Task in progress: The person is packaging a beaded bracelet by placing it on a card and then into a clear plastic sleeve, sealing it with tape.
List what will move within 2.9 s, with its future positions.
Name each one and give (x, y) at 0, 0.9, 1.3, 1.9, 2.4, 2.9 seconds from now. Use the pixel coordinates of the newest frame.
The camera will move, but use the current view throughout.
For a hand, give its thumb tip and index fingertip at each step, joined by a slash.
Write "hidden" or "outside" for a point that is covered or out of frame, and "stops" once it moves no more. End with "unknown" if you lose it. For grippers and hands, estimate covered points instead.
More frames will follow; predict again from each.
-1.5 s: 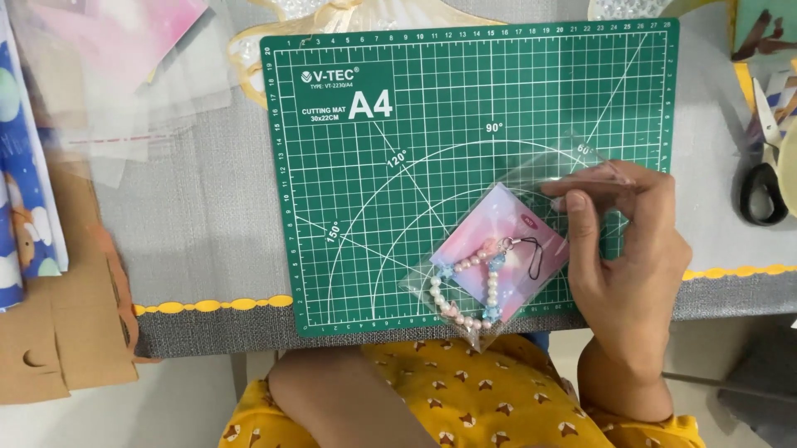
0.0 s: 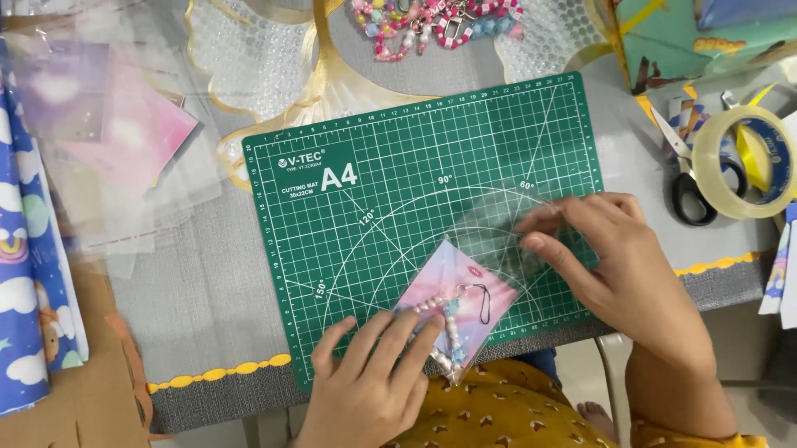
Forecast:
clear plastic sleeve with pink card and beaded bracelet: (468, 289) (459, 279) (418, 271) (408, 269) stops
left hand: (417, 356)/(434, 323) (399, 341)/(403, 306) (513, 405)/(472, 347) (436, 361)/(413, 316) (410, 341)/(391, 313) (414, 338)/(394, 320)
right hand: (530, 244)/(519, 233) (570, 282)/(548, 288) (536, 326)/(504, 305) (482, 321)/(448, 270) (462, 315)/(430, 247) (438, 319)/(401, 253)

